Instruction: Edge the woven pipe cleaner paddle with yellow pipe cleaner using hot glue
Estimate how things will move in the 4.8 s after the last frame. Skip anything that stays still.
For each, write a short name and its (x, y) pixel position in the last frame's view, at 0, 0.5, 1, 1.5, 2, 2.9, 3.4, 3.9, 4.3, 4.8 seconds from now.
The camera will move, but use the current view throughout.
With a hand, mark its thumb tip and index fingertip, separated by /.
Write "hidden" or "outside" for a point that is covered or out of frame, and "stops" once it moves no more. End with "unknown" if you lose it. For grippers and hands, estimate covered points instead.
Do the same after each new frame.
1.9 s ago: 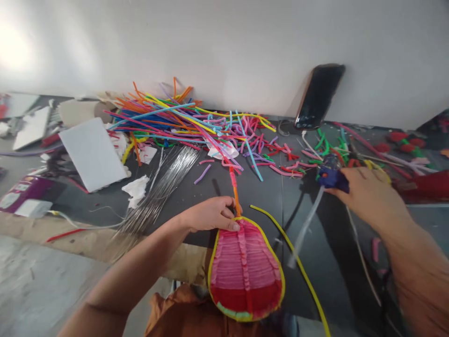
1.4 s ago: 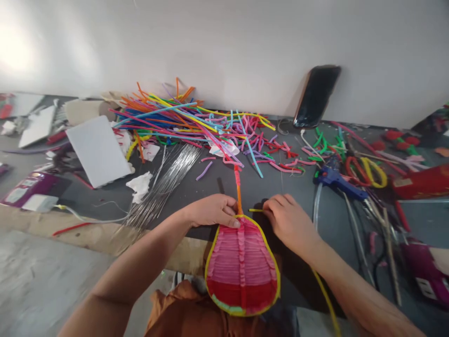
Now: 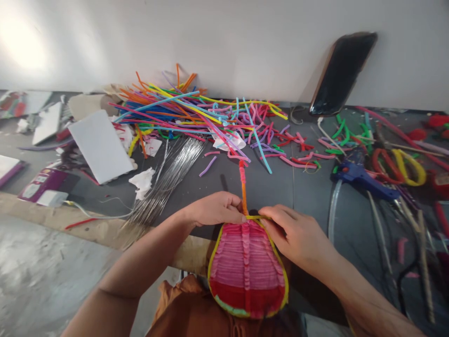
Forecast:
pink and red woven paddle: (247, 265) (246, 266) (246, 267) (244, 267) (244, 269) (244, 263) (243, 265) (258, 271) stops
long yellow pipe cleaner: (261, 218) (257, 220) (326, 306) (322, 302) (324, 306) (268, 225) (288, 294) (305, 286) (319, 289) (324, 299)
left hand: (251, 223)/(244, 224) (250, 222)/(244, 223) (249, 226)/(242, 224) (255, 223)/(246, 224) (250, 234)/(246, 222) (249, 215)/(245, 217) (251, 213)/(245, 219) (234, 223)/(237, 232) (195, 228)/(203, 231) (225, 251)/(237, 233)
right hand: (268, 219)/(259, 218) (262, 227)/(256, 218) (263, 227)/(256, 219) (263, 221)/(255, 216) (263, 221)/(257, 224) (271, 232)/(263, 225) (266, 234)/(260, 226) (268, 230)/(261, 224) (256, 226)/(250, 223) (258, 225)/(248, 221)

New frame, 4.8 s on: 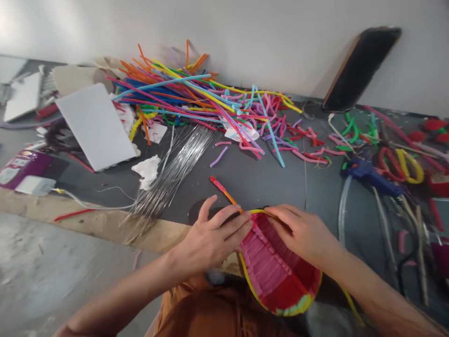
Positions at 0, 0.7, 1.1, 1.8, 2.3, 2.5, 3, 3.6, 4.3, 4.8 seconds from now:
blue hot glue gun: (368, 173) (368, 173) (368, 173) (368, 173) (368, 173) (368, 173) (368, 173) (368, 170) (446, 172) (313, 204)
long yellow pipe cleaner: (341, 287) (273, 213) (272, 213) (270, 214) (271, 213) (271, 213) (276, 214) (327, 261) (322, 254) (290, 227)
left hand: (240, 243)/(252, 225) (240, 238)/(251, 221) (242, 239)/(252, 221) (242, 237)/(248, 219) (269, 276)/(262, 219) (270, 271)/(263, 217) (272, 267)/(265, 216) (270, 264)/(264, 216) (269, 265)/(266, 220) (268, 267)/(267, 221)
right hand: (275, 217)/(262, 213) (289, 223)/(273, 214) (287, 229)/(274, 220) (285, 231)/(268, 221) (287, 229)/(272, 221) (285, 230)/(271, 220) (289, 228)/(279, 215) (379, 189)/(376, 178) (397, 181)/(415, 167) (308, 208)/(291, 207)

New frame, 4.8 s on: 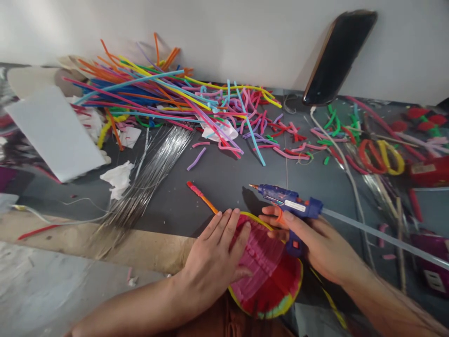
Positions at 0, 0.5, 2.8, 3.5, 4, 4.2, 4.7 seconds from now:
blue hot glue gun: (291, 206) (290, 222) (368, 204) (345, 196) stops
long yellow pipe cleaner: (271, 229) (278, 266) (311, 248) (249, 216) (248, 216) (248, 215) (264, 223)
right hand: (284, 212)/(270, 210) (282, 230)/(269, 232) (338, 206)/(348, 181) (265, 226)/(248, 216) (267, 231)/(247, 222) (268, 231)/(249, 221) (275, 233)/(263, 217)

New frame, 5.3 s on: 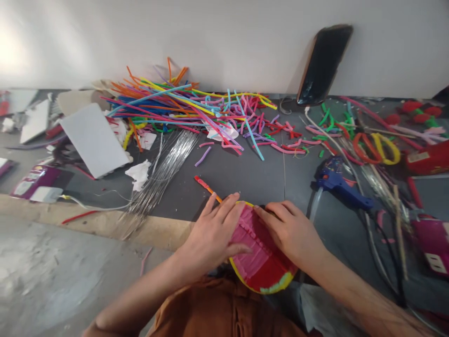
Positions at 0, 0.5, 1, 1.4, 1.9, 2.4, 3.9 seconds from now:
long yellow pipe cleaner: (251, 205) (330, 254) (294, 227) (305, 232) (263, 213) (261, 212) (252, 210)
left hand: (248, 244)/(241, 204) (251, 231)/(254, 208) (256, 237)/(255, 205) (253, 238)/(250, 210) (254, 238)/(250, 209) (255, 237)/(252, 212) (253, 240)/(253, 218)
right hand: (268, 220)/(253, 209) (268, 220)/(254, 209) (293, 239)/(296, 212) (315, 239)/(308, 222) (283, 222)/(266, 214) (283, 225)/(265, 214) (272, 218)/(256, 214)

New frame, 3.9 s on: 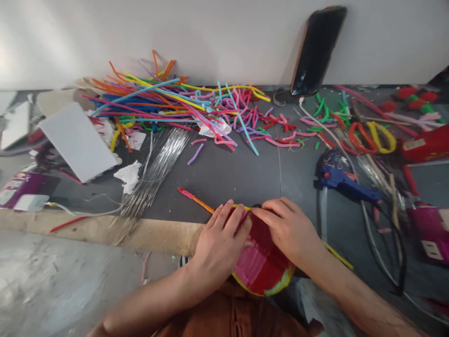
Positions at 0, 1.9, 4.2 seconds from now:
blue hot glue gun: (341, 181) hidden (297, 208)
long yellow pipe cleaner: (248, 208) (288, 226) (288, 228)

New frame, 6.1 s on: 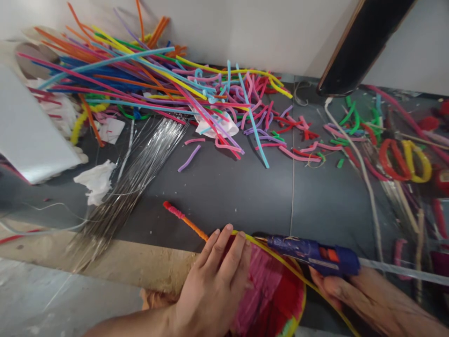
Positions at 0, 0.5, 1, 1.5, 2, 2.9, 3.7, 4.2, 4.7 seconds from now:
blue hot glue gun: (316, 256) (349, 239) (379, 225) (359, 218) stops
long yellow pipe cleaner: (300, 276) (301, 277) (307, 282) (304, 279) (298, 275) (280, 257) (276, 254) (276, 255) (279, 257)
short purple pipe cleaner piece: (189, 158) (189, 158) (189, 158) (189, 158) (189, 158) (265, 233) (263, 240) (260, 240) (268, 244)
left hand: (248, 273)/(249, 246) (250, 275)/(249, 245) (256, 278)/(248, 243) (253, 275)/(248, 241) (249, 272)/(248, 242) (250, 274)/(249, 243) (248, 272)/(250, 242) (246, 271)/(249, 242) (245, 270)/(251, 243)

